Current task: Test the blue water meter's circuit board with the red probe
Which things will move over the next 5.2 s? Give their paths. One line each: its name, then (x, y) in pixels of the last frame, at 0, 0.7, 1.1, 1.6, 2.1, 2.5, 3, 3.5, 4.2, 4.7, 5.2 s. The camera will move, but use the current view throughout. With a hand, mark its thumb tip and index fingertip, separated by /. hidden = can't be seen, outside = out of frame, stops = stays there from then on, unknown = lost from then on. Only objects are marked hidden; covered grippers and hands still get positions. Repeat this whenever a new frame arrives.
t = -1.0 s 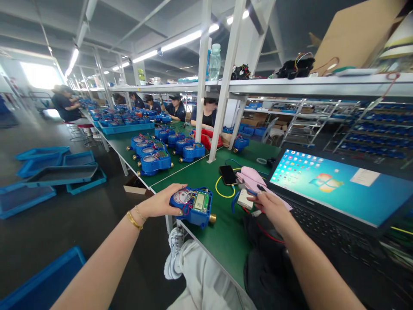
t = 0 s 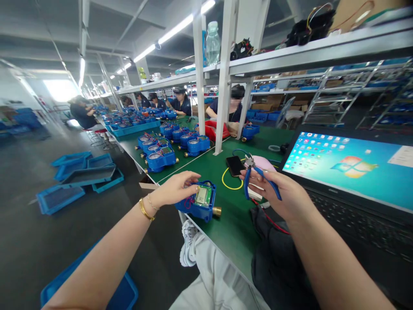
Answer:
blue-handled cutting pliers: (257, 175) (243, 186) (245, 186) (247, 185) (247, 183) (246, 184) (245, 183) (246, 183) (221, 209) (211, 195) (209, 195)
left hand: (197, 189)/(200, 179) (187, 190)/(186, 194) (188, 190)/(189, 194) (187, 187)/(191, 188) (187, 187)/(192, 188) (187, 187)/(193, 188) (188, 186)/(191, 188) (191, 188)/(185, 194) (188, 192)/(200, 180) (185, 194)/(199, 180) (184, 195)/(199, 180)
right hand: (259, 171)/(256, 177) (244, 181)/(244, 188) (246, 183)/(250, 192) (249, 184)/(253, 191) (248, 183)/(249, 190) (247, 184)/(245, 189) (245, 185)/(246, 192) (247, 185)/(247, 191) (222, 199)/(226, 211) (211, 196)/(217, 201) (210, 196)/(214, 202)

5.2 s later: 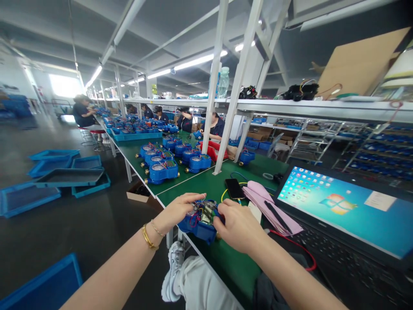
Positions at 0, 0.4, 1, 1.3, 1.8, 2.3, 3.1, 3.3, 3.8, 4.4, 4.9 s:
blue water meter with exposed circuit board: (200, 220) (200, 221) (200, 221) (200, 221) (200, 221) (201, 221) (204, 215) (201, 214) (212, 220) stops
blue-handled cutting pliers: (217, 214) (216, 215) (219, 213) (219, 213) (217, 213) (228, 199) (214, 197) stops
red probe cable with gray connector: (272, 230) (272, 230) (272, 230) (272, 230) (272, 230) (272, 230) (272, 230) (272, 230) (276, 229) (331, 254) (348, 251)
purple lighter: (336, 287) (336, 287) (336, 287) (336, 287) (336, 287) (336, 287) (336, 287) (336, 287) (336, 287) (318, 283) (310, 281)
left hand: (192, 211)/(206, 198) (192, 212)/(206, 197) (191, 212)/(206, 198) (191, 212)/(207, 198) (191, 213)/(206, 197) (191, 211)/(205, 194) (204, 209)/(203, 194) (202, 209)/(199, 194) (213, 218)/(205, 202) (284, 250)/(285, 227) (302, 240)/(294, 246)
right hand: (218, 216)/(221, 222) (217, 217)/(220, 224) (219, 214)/(223, 222) (219, 214)/(222, 222) (215, 214)/(220, 221) (226, 204)/(232, 212) (258, 212)/(252, 216) (310, 254)/(302, 258) (275, 232)/(266, 231) (297, 246)/(286, 237) (305, 285)/(295, 273)

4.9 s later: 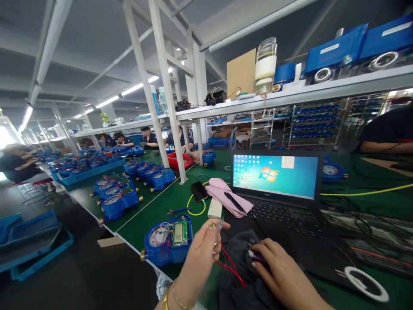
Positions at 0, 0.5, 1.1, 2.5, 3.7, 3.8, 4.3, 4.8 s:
red probe cable with gray connector: (218, 226) (226, 238) (233, 250) (250, 259) (250, 262) stops
purple lighter: (257, 257) (267, 252) (268, 259) (269, 264) (278, 257) (278, 256) (270, 261) (271, 260)
right hand: (256, 262)/(250, 254) (264, 255)/(261, 253) (259, 257)/(264, 259) (263, 266)/(262, 261) (265, 258)/(266, 264) (263, 259)/(265, 265) (258, 262)/(269, 270) (259, 261)/(268, 270)

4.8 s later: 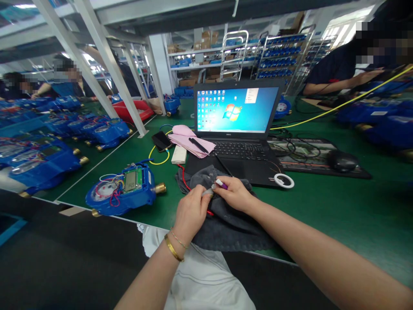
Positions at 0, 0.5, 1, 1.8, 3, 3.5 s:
red probe cable with gray connector: (207, 192) (206, 190) (201, 188) (198, 188) (194, 192) (198, 202)
left hand: (207, 194)/(207, 198) (205, 192)/(207, 196) (199, 191)/(201, 195) (196, 191)/(199, 192) (186, 191)/(190, 192) (184, 194)/(189, 206)
right hand: (213, 188)/(220, 192) (212, 182)/(218, 189) (213, 185)/(214, 174) (220, 178)/(218, 187) (219, 179)/(216, 189) (217, 182)/(217, 192)

